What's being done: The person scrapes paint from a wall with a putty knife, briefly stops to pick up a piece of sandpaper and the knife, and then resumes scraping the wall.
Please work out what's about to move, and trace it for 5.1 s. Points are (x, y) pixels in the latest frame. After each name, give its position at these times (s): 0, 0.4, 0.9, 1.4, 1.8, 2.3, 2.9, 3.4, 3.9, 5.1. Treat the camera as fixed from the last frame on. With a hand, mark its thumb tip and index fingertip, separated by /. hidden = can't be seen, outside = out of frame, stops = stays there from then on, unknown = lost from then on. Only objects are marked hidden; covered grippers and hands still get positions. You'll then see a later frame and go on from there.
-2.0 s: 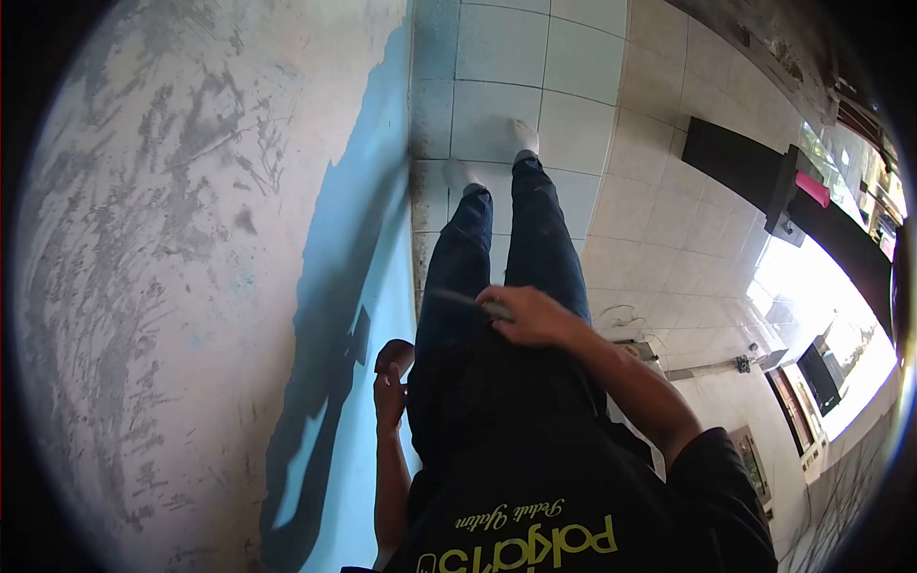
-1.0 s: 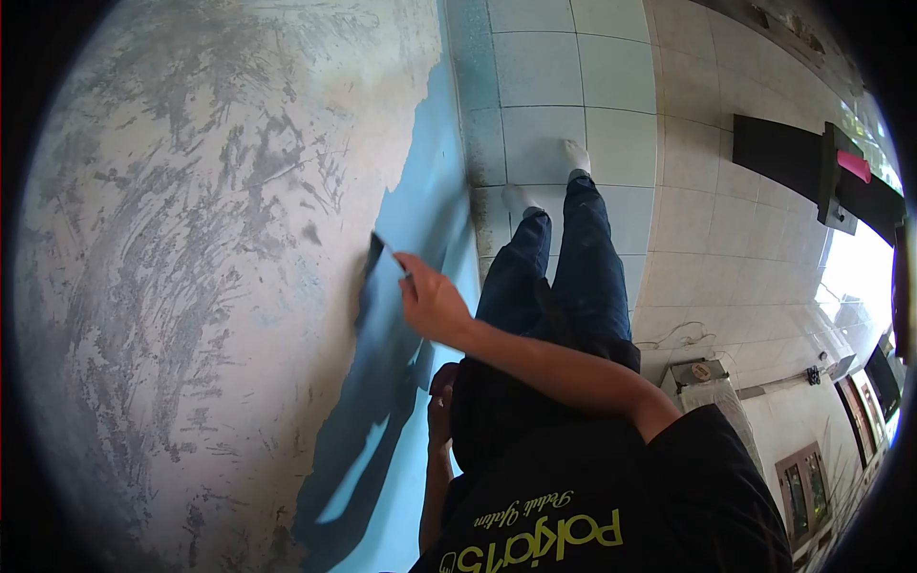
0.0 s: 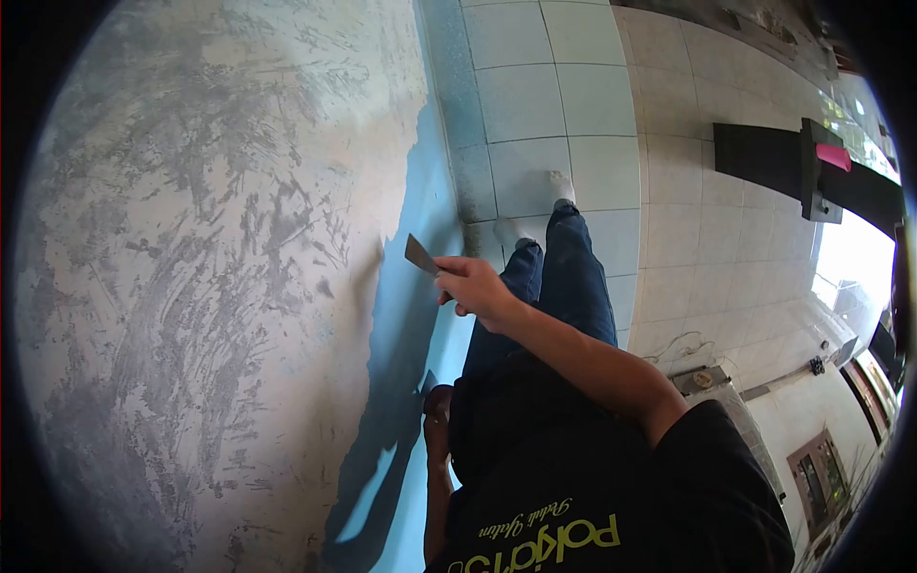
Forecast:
metal putty knife: (433, 268) (497, 231) (499, 192) (424, 198) (421, 191) (420, 180) stops
piece of sandpaper: (447, 382) (445, 369) (494, 256) (512, 247) (503, 247) stops
right hand: (438, 283)/(430, 266) (499, 240)/(491, 229) (506, 205)/(500, 192) (433, 216)/(431, 201) (428, 208)/(427, 195) (427, 196)/(425, 185) (428, 201)/(426, 189) (429, 199)/(427, 188) (430, 190)/(427, 180) (432, 193)/(428, 185)

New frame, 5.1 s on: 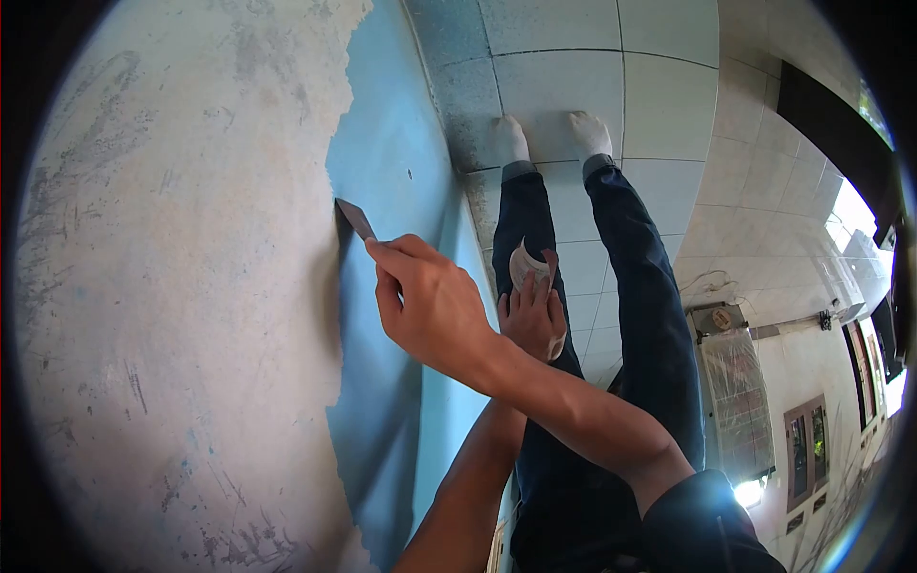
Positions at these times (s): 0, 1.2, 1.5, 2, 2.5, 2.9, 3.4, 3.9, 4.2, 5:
metal putty knife: (368, 236) (369, 208) (372, 190) (373, 216) (369, 204) (363, 224) (363, 224) (364, 261) (365, 215) (364, 223)
right hand: (389, 273)/(379, 247) (392, 244)/(378, 223) (392, 229)/(377, 209) (396, 249)/(380, 224) (390, 246)/(378, 217) (388, 269)/(374, 235) (389, 268)/(375, 237) (388, 304)/(375, 263) (390, 259)/(374, 226) (391, 256)/(375, 230)

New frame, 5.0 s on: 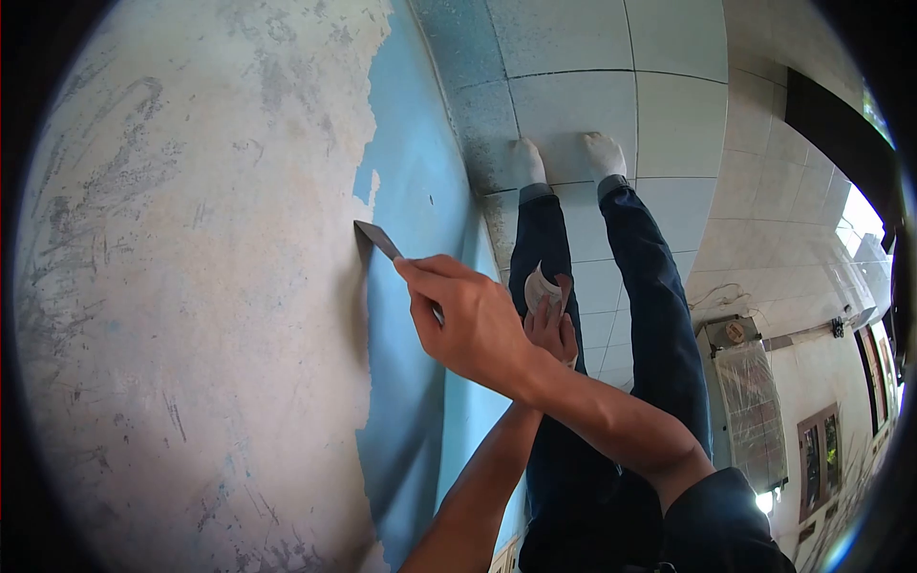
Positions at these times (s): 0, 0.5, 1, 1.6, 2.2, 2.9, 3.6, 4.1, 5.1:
metal putty knife: (394, 255) (390, 210) (390, 233) (389, 188) (386, 206) (396, 235) (402, 232) (404, 198) (403, 215)
right hand: (420, 287)/(404, 262) (411, 252)/(398, 226) (421, 276)/(403, 251) (410, 220)/(395, 204) (409, 240)/(401, 218) (419, 264)/(412, 243) (418, 259)/(414, 245) (419, 222)/(416, 211) (421, 241)/(415, 235)

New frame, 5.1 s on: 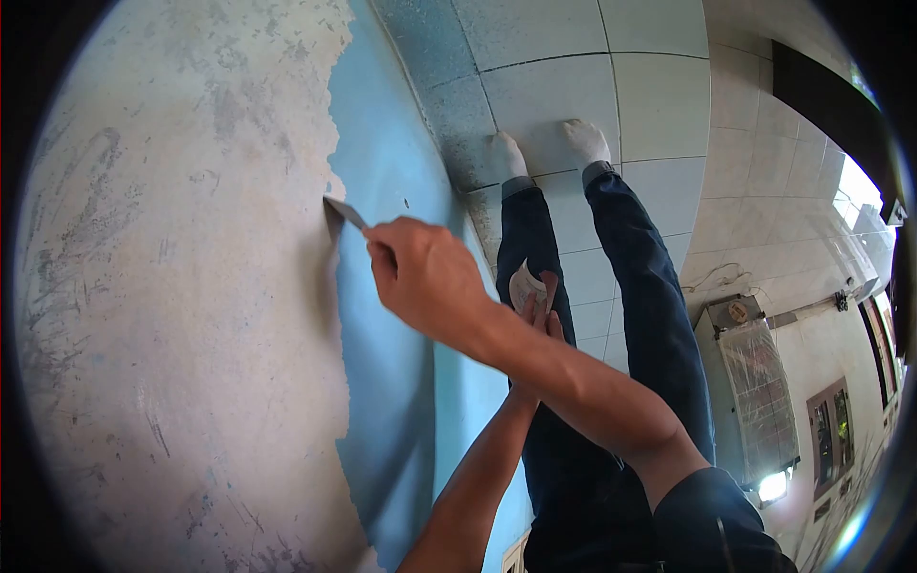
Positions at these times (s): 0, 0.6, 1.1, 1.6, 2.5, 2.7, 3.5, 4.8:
metal putty knife: (362, 226) (361, 198) (364, 209) (370, 176) (373, 217) (379, 190) (380, 198) (359, 183)
left hand: (556, 321)/(542, 300) (551, 323)/(542, 299) (547, 325)/(536, 294) (558, 335)/(534, 300) (548, 314)/(528, 286) (554, 322)/(540, 290) (563, 340)/(542, 303) (567, 348)/(542, 306)
right hand: (382, 251)/(377, 245) (379, 222)/(375, 215) (381, 219)/(379, 212) (380, 191)/(382, 186) (386, 231)/(384, 224) (395, 206)/(392, 206) (393, 206)/(389, 200) (373, 199)/(374, 193)

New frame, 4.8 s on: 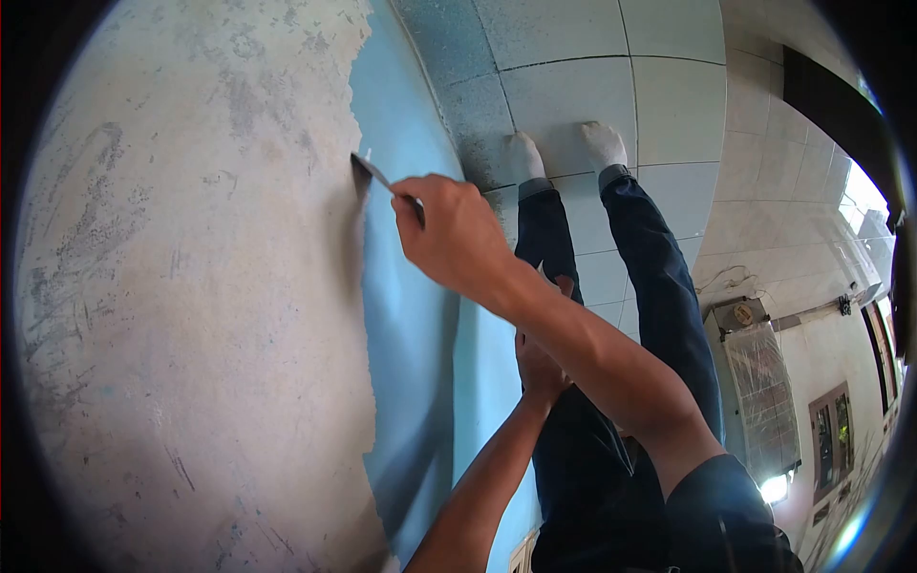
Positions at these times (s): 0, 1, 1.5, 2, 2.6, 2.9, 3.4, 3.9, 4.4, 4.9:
metal putty knife: (388, 186) (396, 186) (390, 186) (387, 142) (391, 160) (394, 169) (390, 163) (393, 164) (390, 170) (392, 157)
piece of sandpaper: (556, 282) (567, 372) (557, 281) (561, 375) (563, 373) (565, 372) (563, 374) (560, 375) (564, 374) (567, 373)
left hand: (586, 353)/(563, 311) (581, 348)/(563, 313) (585, 347)/(561, 313) (578, 348)/(557, 313) (575, 345)/(559, 315) (573, 337)/(557, 313) (574, 349)/(557, 314) (571, 342)/(558, 311) (576, 352)/(561, 314) (581, 350)/(563, 316)
right hand: (404, 204)/(403, 197) (408, 203)/(409, 197) (404, 199)/(404, 192) (401, 165)/(400, 158) (400, 172)/(400, 167) (408, 180)/(404, 178) (405, 171)/(400, 171) (409, 175)/(408, 174) (407, 177)/(404, 173) (407, 173)/(403, 161)

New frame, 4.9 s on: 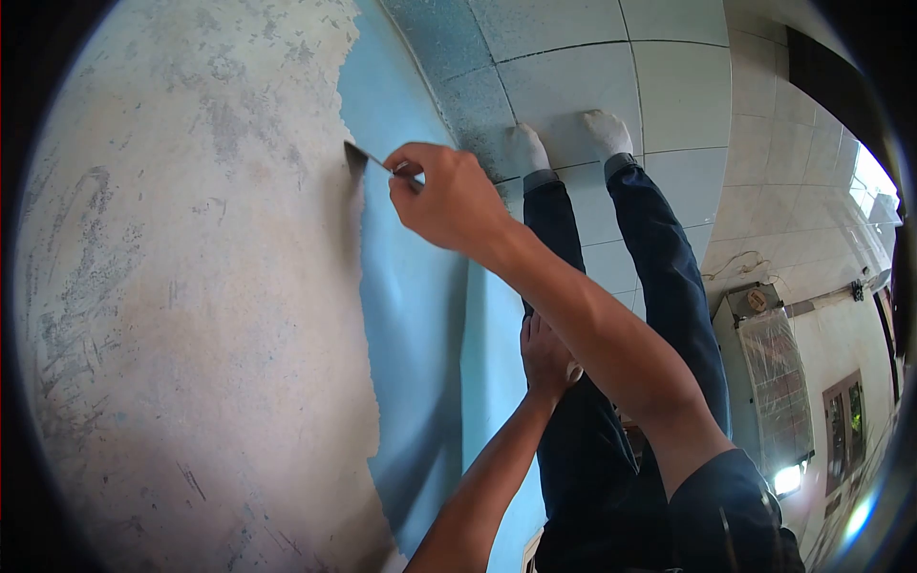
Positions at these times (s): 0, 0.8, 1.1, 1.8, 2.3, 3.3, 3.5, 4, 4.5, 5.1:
metal putty knife: (383, 166) (371, 202) (374, 193) (385, 171) (385, 168) (391, 163) (389, 153) (394, 154) (384, 167) (377, 153)
piece of sandpaper: (575, 371) (558, 279) (558, 282) (565, 278) (568, 308) (570, 368) (567, 369) (558, 369) (550, 273) (551, 271)
left hand: (588, 348)/(570, 313) (593, 342)/(573, 306) (593, 338)/(567, 305) (590, 341)/(571, 305) (596, 345)/(572, 313) (578, 341)/(569, 315) (574, 337)/(566, 315) (568, 336)/(557, 317) (562, 328)/(547, 310) (562, 327)/(547, 308)
right hand: (398, 181)/(394, 168) (391, 218)/(389, 209) (390, 206)/(388, 201) (402, 195)/(401, 190) (403, 203)/(399, 183) (413, 180)/(407, 173) (405, 176)/(400, 171) (413, 171)/(405, 165) (399, 185)/(392, 174) (398, 177)/(386, 173)

